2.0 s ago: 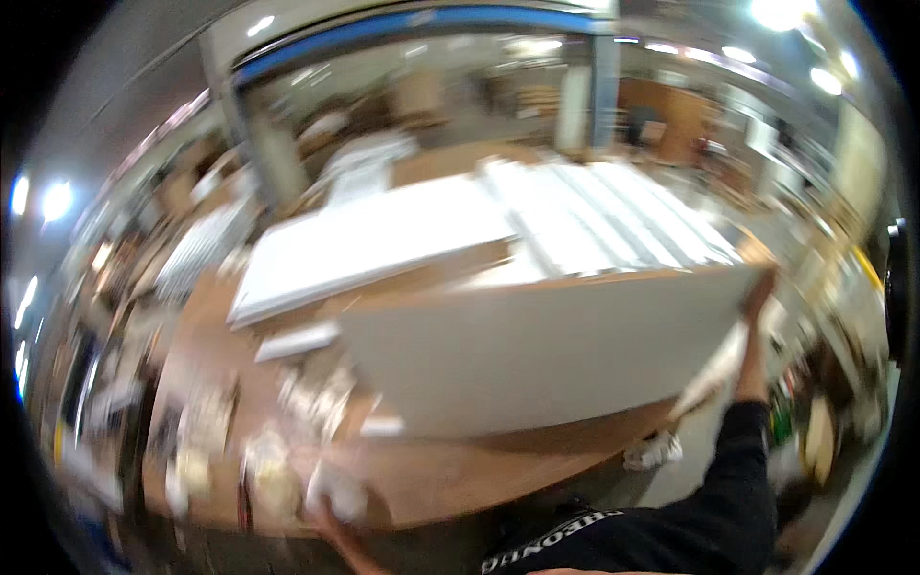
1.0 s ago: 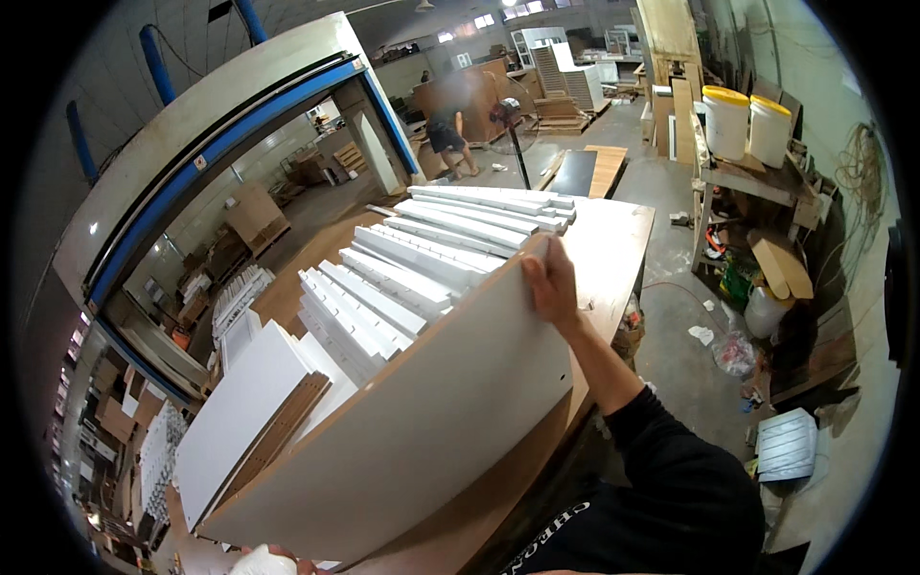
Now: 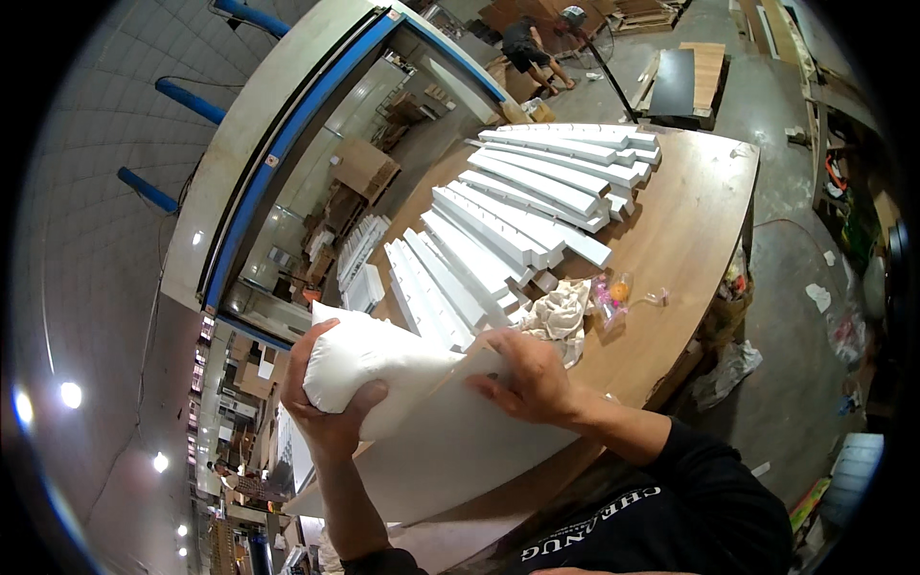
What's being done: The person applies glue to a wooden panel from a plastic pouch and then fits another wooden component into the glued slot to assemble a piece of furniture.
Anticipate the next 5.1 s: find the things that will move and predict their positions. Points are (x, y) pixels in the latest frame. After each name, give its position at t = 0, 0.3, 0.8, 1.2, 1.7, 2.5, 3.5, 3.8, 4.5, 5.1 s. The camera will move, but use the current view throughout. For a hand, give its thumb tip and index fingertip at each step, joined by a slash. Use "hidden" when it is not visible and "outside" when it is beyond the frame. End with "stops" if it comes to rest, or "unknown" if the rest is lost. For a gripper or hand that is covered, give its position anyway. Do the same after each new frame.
white plastic glue pouch: (368, 371) (371, 355) (371, 351) (370, 355) (355, 368) (331, 397) (304, 431) (295, 444) (287, 464) (276, 477)
large white wooden panel: (446, 453) (448, 446) (450, 446) (450, 447) (444, 447) (436, 447) (414, 452) (419, 456) (432, 457) (433, 457)
left hand: (386, 385)/(325, 324) (385, 369)/(326, 315) (386, 363)/(330, 311) (388, 367)/(331, 317) (371, 379)/(319, 335) (347, 407)/(302, 369) (322, 443)/(284, 410) (311, 456)/(277, 425) (298, 471)/(274, 449) (283, 479)/(263, 462)
right hand: (469, 383)/(475, 349) (469, 380)/(471, 351) (470, 382)/(472, 353) (470, 382)/(473, 349) (474, 380)/(478, 343) (481, 373)/(486, 335) (491, 360)/(498, 320) (498, 355)/(506, 319) (527, 336)/(542, 297) (538, 325)/(543, 294)

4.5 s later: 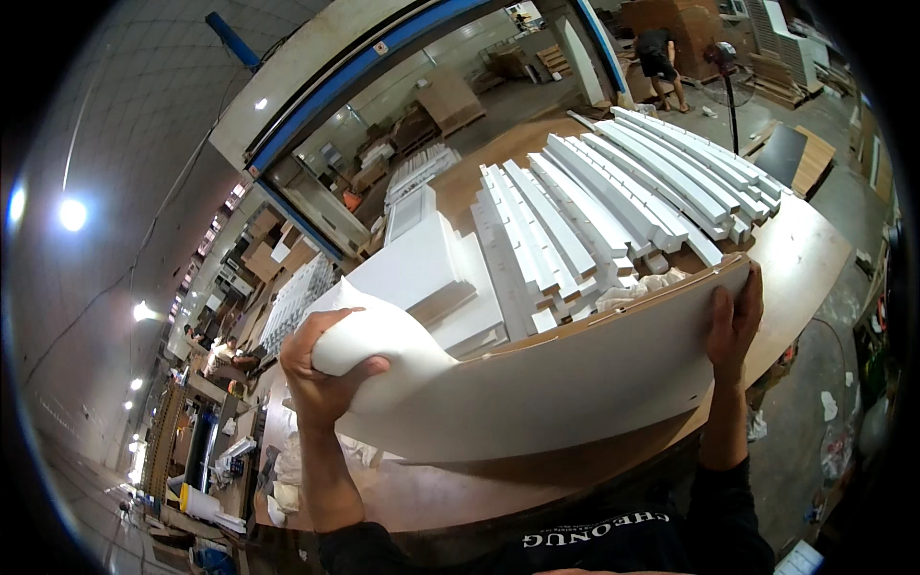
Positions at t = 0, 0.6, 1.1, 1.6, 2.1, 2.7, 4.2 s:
white plastic glue pouch: (374, 346) (326, 365) (302, 379) (288, 387) (274, 396) (263, 401) (243, 414)
large white wooden panel: (546, 394) (532, 395) (530, 396) (530, 396) (526, 395) (519, 397) (513, 396)
left hand: (394, 362)/(356, 317) (348, 369)/(317, 334) (319, 380)/(292, 351) (301, 383)/(280, 363) (282, 389)/(265, 378) (270, 388)/(255, 382) (246, 399)/(229, 393)
right hand: (723, 288)/(740, 260) (732, 283)/(738, 258) (736, 280)/(750, 255) (738, 279)/(753, 251) (743, 274)/(760, 251) (750, 269)/(764, 245) (753, 261)/(769, 242)

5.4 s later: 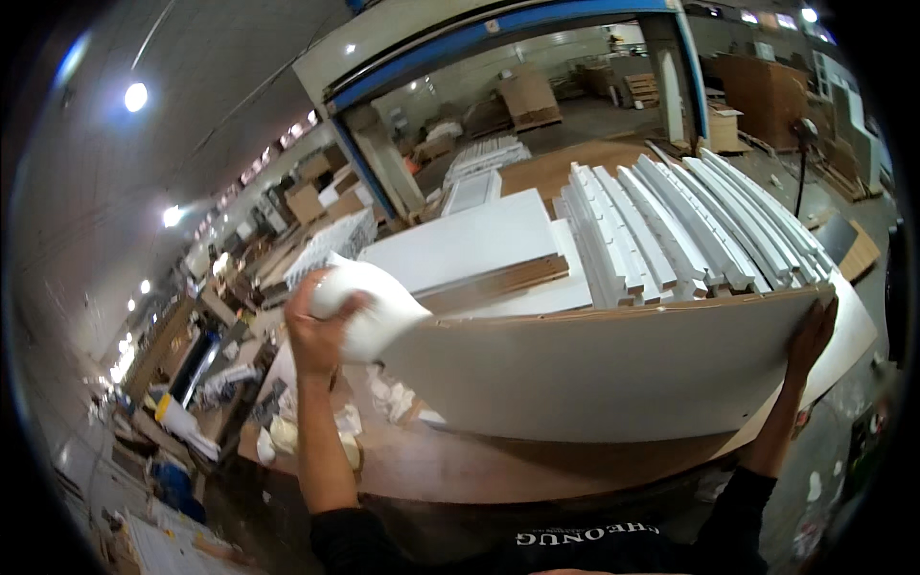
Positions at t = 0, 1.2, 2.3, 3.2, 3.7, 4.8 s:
white plastic glue pouch: (367, 305) (379, 466) (377, 458) (377, 458) (377, 458) hidden
large white wooden panel: (592, 378) (608, 381) (605, 377) (608, 380) (600, 380) (711, 363)
left hand: (364, 298)/(345, 273) (362, 467)/(352, 469) (496, 339)/(450, 310) (510, 352)/(489, 309) (466, 359)/(483, 308) (606, 437)/(596, 424)
right hand: (820, 304)/(831, 292) (843, 303)/(849, 292) (832, 308)/(834, 293) (824, 310)/(829, 297) (827, 314)/(844, 301) (799, 307)/(811, 297)

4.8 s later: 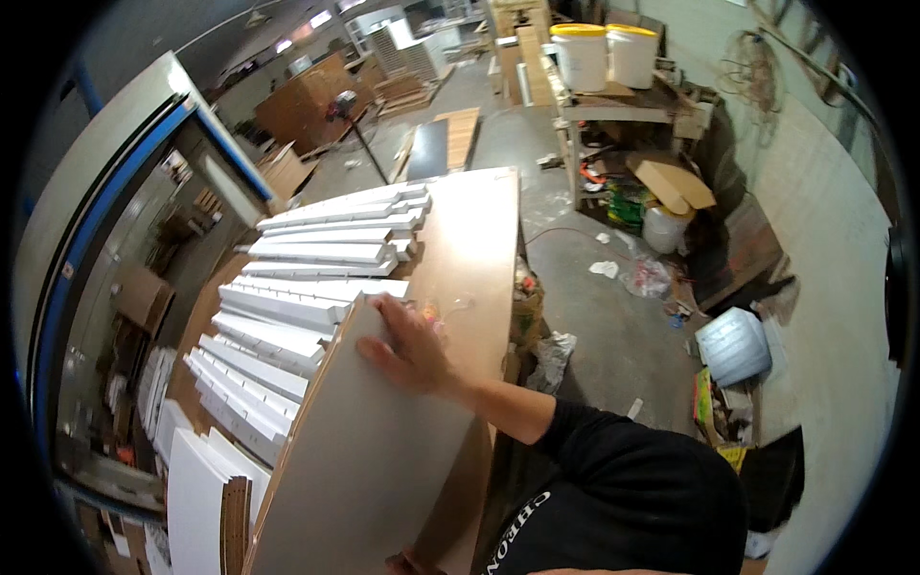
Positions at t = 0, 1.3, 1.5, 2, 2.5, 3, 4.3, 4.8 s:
large white wooden panel: (367, 460) (390, 520) (395, 516) (385, 519) (383, 501) (363, 488) (363, 488) (347, 504)
white wooden rail with dowels: hidden (332, 222) (332, 222) (330, 223) (359, 216) (369, 178) hidden hidden
left hand: (409, 549)/(393, 549) (335, 538)/(226, 494) (324, 517)/(225, 473) (342, 521)/(238, 471) (343, 489)/(217, 449) (318, 422)/(201, 418) unknown
right hand: (361, 343)/(366, 311) (381, 330)/(374, 319) (369, 245)/(374, 224) (379, 246)/(384, 247) (411, 231)/(402, 248) (469, 214)/(431, 234) (413, 349)/(414, 279) (381, 306)/(368, 288)

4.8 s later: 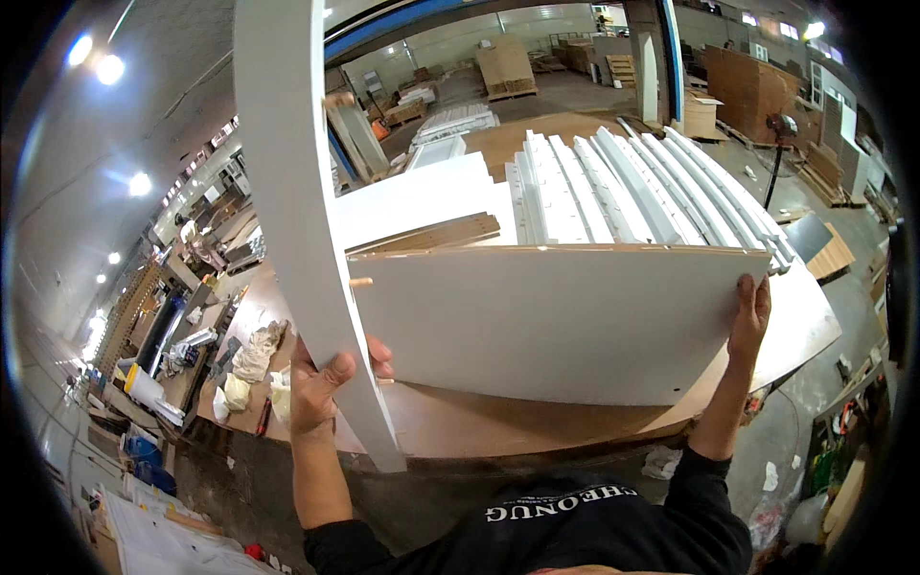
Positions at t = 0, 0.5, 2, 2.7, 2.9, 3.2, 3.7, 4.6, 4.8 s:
large white wooden panel: (546, 325) (552, 324) (552, 324) (574, 312) (577, 315) (579, 318) (586, 322) (611, 324) (615, 322)
white wooden rail with dowels: (292, 187) (238, 252) (589, 227) (584, 178) (585, 190) (588, 194) (593, 205) (625, 220) (628, 224)
left hand: (346, 357)/(353, 321) (275, 313)/(298, 264) (333, 292)/(323, 254) (355, 215)/(366, 196) (364, 216)/(374, 192) (364, 219)/(378, 195) (378, 221)/(379, 189) (399, 234)/(407, 200) (411, 245)/(413, 204)
right hand: (747, 277)/(748, 259) (744, 335)/(773, 314) (775, 297)/(801, 276) (748, 272)/(762, 247) (747, 272)/(761, 249) (749, 270)/(762, 249) (749, 272)/(761, 250) (774, 221)/(766, 207) (776, 230)/(769, 214)

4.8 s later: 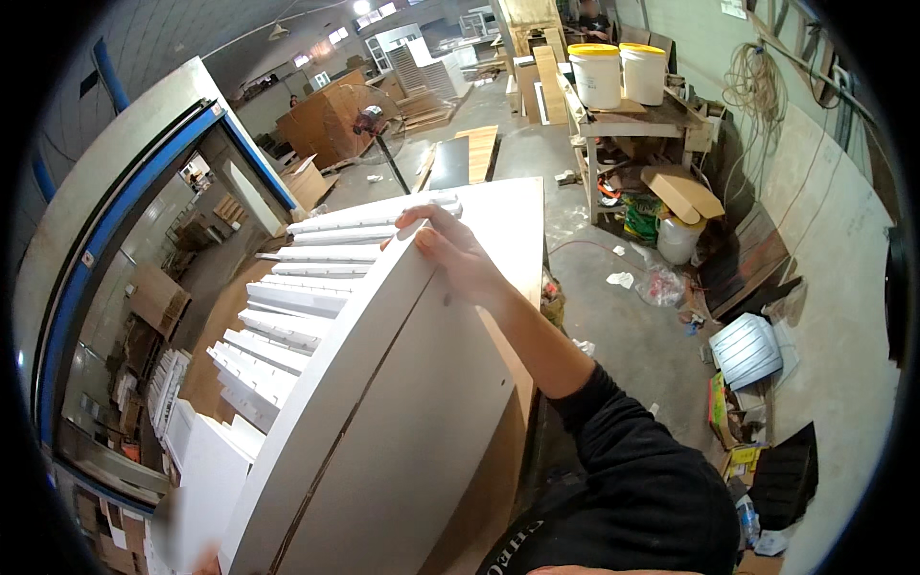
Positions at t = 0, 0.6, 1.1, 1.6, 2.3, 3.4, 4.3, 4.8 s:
large white wooden panel: (407, 438) (386, 503) (361, 547) outside outside (371, 523) (453, 501) (537, 536)
white wooden rail with dowels: (319, 391) (324, 443) (316, 503) (260, 560) outside (332, 352) (372, 481) (627, 564)
left hand: (251, 572)/(212, 546) outside/(224, 559) outside outside (171, 570)/(180, 574) outside unknown
right hand: (417, 232)/(400, 227) (373, 419)/(358, 329) (375, 439)/(385, 323) (357, 430)/(353, 336) (220, 574)/(141, 497) unknown

